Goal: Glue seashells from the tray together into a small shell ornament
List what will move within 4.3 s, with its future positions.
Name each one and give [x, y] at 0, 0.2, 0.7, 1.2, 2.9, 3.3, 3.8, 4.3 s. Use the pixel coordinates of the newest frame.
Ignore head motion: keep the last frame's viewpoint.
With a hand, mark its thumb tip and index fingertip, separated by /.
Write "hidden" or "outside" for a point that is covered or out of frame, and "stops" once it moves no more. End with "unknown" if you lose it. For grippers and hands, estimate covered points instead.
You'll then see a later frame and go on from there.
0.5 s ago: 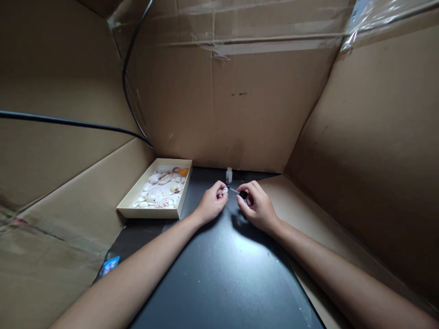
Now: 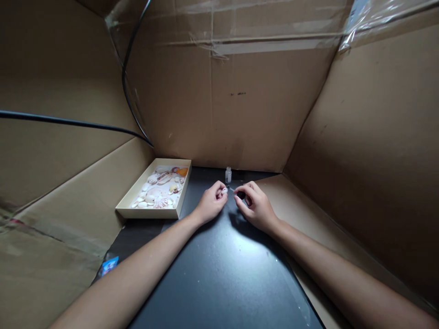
black glue cap with brush: [240, 194] [239, 195] [239, 193] [235, 154] [233, 170] [234, 174] [233, 172] [234, 186]
left hand: [228, 194]/[225, 194] [228, 195]/[225, 194] [228, 195]/[226, 194] [228, 197]/[225, 198] [220, 185]/[221, 190] [228, 191]/[222, 191] [223, 187]/[218, 186] [221, 183]/[221, 176]
right hand: [236, 199]/[233, 195] [236, 199]/[232, 194] [239, 195]/[238, 188] [236, 156]/[230, 150] [230, 172]/[227, 167] [230, 172]/[232, 173] [234, 173]/[230, 170] [231, 185]/[229, 186]

